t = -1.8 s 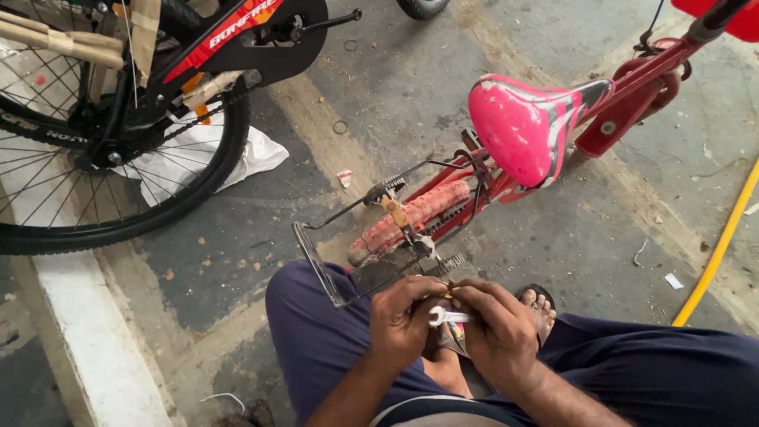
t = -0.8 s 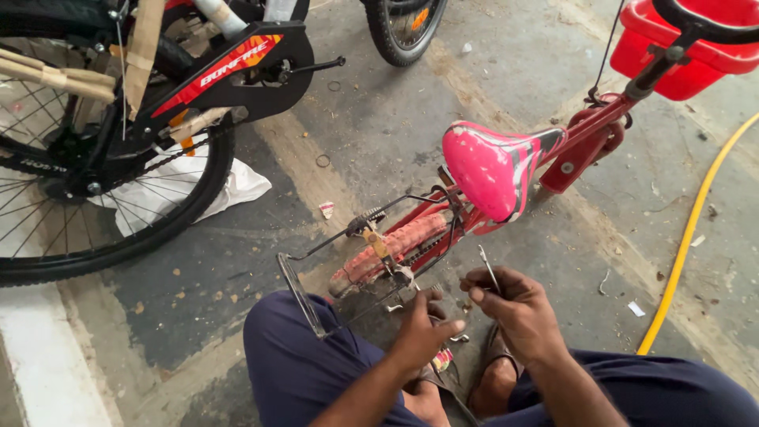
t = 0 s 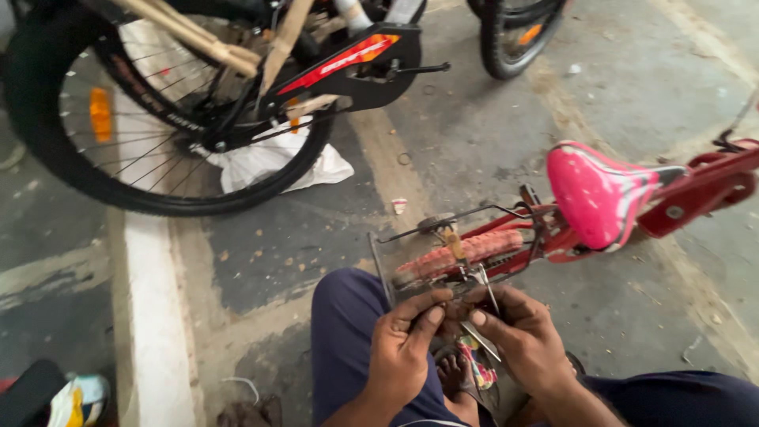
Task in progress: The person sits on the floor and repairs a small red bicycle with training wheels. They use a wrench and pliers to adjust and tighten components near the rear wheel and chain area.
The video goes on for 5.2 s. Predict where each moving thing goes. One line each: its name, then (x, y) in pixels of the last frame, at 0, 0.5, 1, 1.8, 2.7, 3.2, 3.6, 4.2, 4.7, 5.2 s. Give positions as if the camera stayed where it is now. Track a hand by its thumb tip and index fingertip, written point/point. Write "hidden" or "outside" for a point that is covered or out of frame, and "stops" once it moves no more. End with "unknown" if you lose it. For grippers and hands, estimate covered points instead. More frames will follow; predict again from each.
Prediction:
small red bicycle with pink seat: (575, 237) (575, 237) (575, 237) (575, 237) (575, 237) (575, 237) (575, 237) (575, 237) (573, 220) (573, 222)
small silver wrench: (490, 294) (476, 306) (474, 313) hidden hidden hidden hidden (499, 271) (469, 251) (469, 250)
left hand: (439, 312)/(447, 295) (452, 321)/(450, 304) (445, 325)/(450, 307) (418, 324)/(416, 308) outside outside outside (396, 251)/(407, 248) (436, 242)/(451, 237) (440, 247)/(449, 235)
right hand: (477, 316)/(468, 300) (468, 322)/(465, 304) (467, 321)/(469, 309) (493, 259)/(484, 258) unknown

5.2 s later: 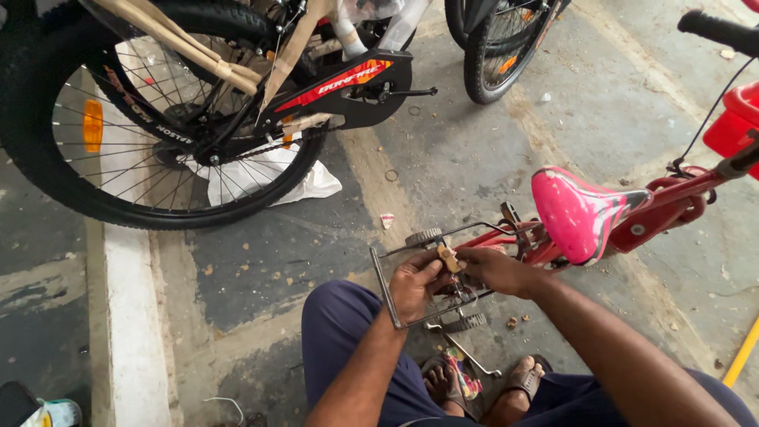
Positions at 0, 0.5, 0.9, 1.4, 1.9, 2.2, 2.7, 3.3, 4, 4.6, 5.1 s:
small red bicycle with pink seat: (563, 240) (567, 239) (567, 240) (571, 240) (580, 240) (577, 240) (575, 243) (573, 243) (576, 243) (572, 244) (565, 247)
small silver wrench: (464, 266) hidden hidden hidden hidden (475, 238) (475, 239) (473, 241) (466, 257) (468, 279) hidden
left hand: (438, 262)/(446, 251) (438, 263)/(446, 254) (437, 255)/(448, 249) (442, 252)/(451, 245) (452, 255)/(463, 248) (453, 246)/(464, 246) (451, 255)/(462, 248) (450, 256)/(461, 252) (450, 256)/(458, 250) (452, 261)/(461, 250) (445, 259)/(460, 258)
right hand: (460, 267)/(450, 256) (469, 267)/(461, 252) (462, 282)/(449, 269) (468, 278)/(457, 263) (480, 244)/(486, 249) (458, 251)/(466, 255) (459, 252)/(464, 254) (476, 247)/(475, 248) (467, 258)/(459, 253) (469, 272)/(464, 262) (446, 266)/(455, 258)

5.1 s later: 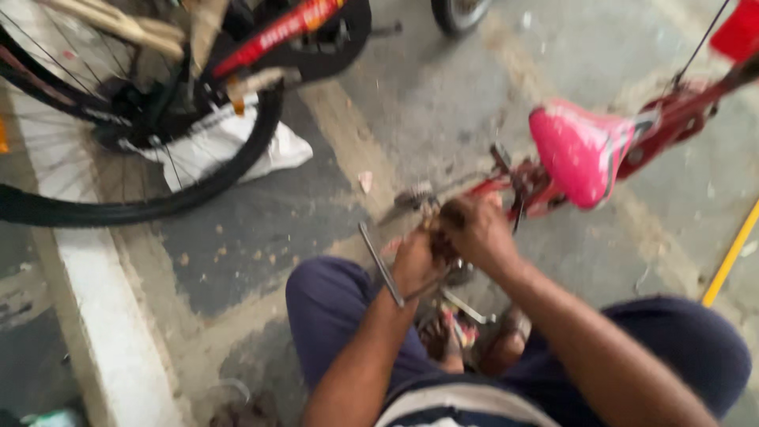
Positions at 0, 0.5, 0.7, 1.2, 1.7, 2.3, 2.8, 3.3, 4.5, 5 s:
small red bicycle with pink seat: (557, 184) (529, 195) (528, 185) (482, 165) (474, 157) (477, 162) (484, 162) (508, 174) (544, 193) (561, 182)
left hand: (433, 215)/(450, 212) (405, 214)/(423, 213) (396, 215)/(415, 212) (351, 200)/(371, 209) (343, 201)/(358, 206) (347, 203)/(362, 209) (347, 203)/(363, 212) (385, 214)/(400, 223) (413, 212)/(437, 214) (422, 203)/(448, 203)
right hand: (436, 224)/(445, 215) (622, 302)/(639, 281) (689, 372)/(700, 368) outside outside outside outside outside outside unknown

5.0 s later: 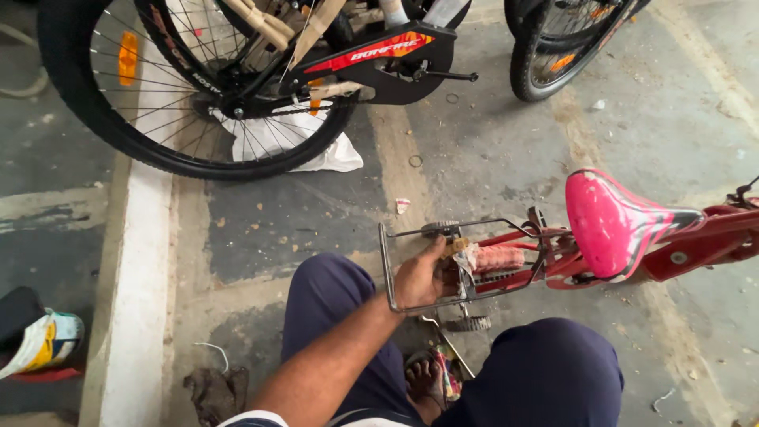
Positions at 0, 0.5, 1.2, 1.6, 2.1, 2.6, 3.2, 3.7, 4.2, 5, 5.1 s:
small red bicycle with pink seat: (587, 255) (595, 252) (551, 238) (539, 231) (527, 227) (537, 227) (555, 228) (556, 230) (558, 229) (571, 234) (570, 232)
red-handled pliers: hidden hidden (514, 238) (488, 235) (464, 226) (460, 240) (492, 280) (487, 288) (488, 291) (512, 273) (508, 266)
left hand: (441, 234)/(467, 243) (452, 261)/(469, 256) (451, 268)/(468, 240) (450, 270)/(466, 247) (451, 276)/(468, 246) (452, 268)/(468, 269) (454, 271)/(470, 247) (456, 252)/(473, 256) (459, 250)/(470, 263) (466, 277)/(479, 263) (468, 275)/(480, 258)

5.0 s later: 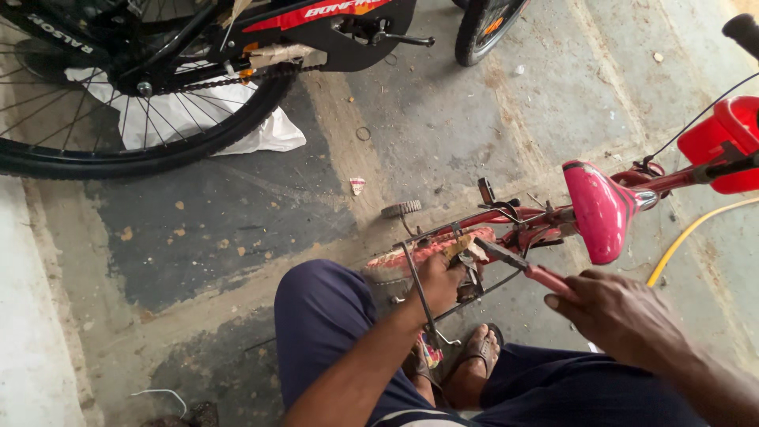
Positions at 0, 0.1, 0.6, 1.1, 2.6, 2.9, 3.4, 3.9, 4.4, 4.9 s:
red-handled pliers: (528, 268) (527, 264) (530, 242) (526, 247) (537, 243) (522, 233) (516, 236) stops
left hand: (465, 267)/(475, 252) (468, 266)/(478, 248) (467, 265)/(471, 255) (463, 261)/(467, 245) (455, 255)/(465, 248) (458, 256)/(469, 248) (461, 255)/(472, 248) (455, 260)/(469, 254) (461, 256)/(473, 254) (454, 249)/(455, 255)
right hand: (553, 303)/(567, 297) (554, 296)/(553, 272) (574, 261)/(564, 230) (554, 281)/(553, 242) (576, 261)/(569, 223) (566, 250)/(558, 214) (548, 255)/(532, 215) (545, 250)/(547, 222) (537, 248)/(525, 209) (546, 247)/(538, 209)

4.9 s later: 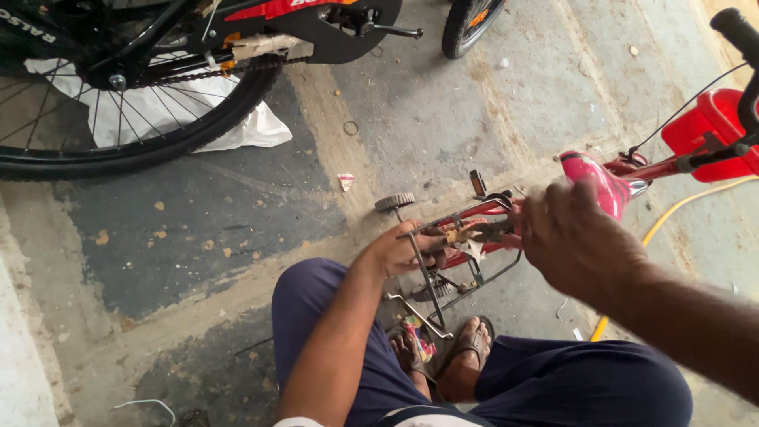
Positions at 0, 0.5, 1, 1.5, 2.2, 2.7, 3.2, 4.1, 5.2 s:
small red bicycle with pink seat: (548, 211) (550, 214) (557, 213) (551, 209) (547, 207) (554, 210) (549, 209) (560, 203) (582, 214)
red-handled pliers: (512, 229) (519, 228) (528, 230) (518, 229) (513, 224) (521, 227) (520, 224) (475, 259) (526, 212)
left hand: (449, 243)/(451, 248) (454, 250)/(466, 252) (467, 266)/(476, 242) (470, 266)/(475, 242) (463, 253)/(472, 242) (466, 253)/(478, 244) (465, 259)/(476, 248) (464, 264)/(477, 257) (459, 272)/(458, 267)
right hand: (546, 239)/(538, 201) (555, 243)/(556, 228) (549, 243)/(537, 234) (537, 252)/(535, 233) (542, 232)/(553, 215) (552, 240)/(537, 206) (544, 225)/(531, 188) (501, 272)/(513, 256) (493, 230)/(496, 226)

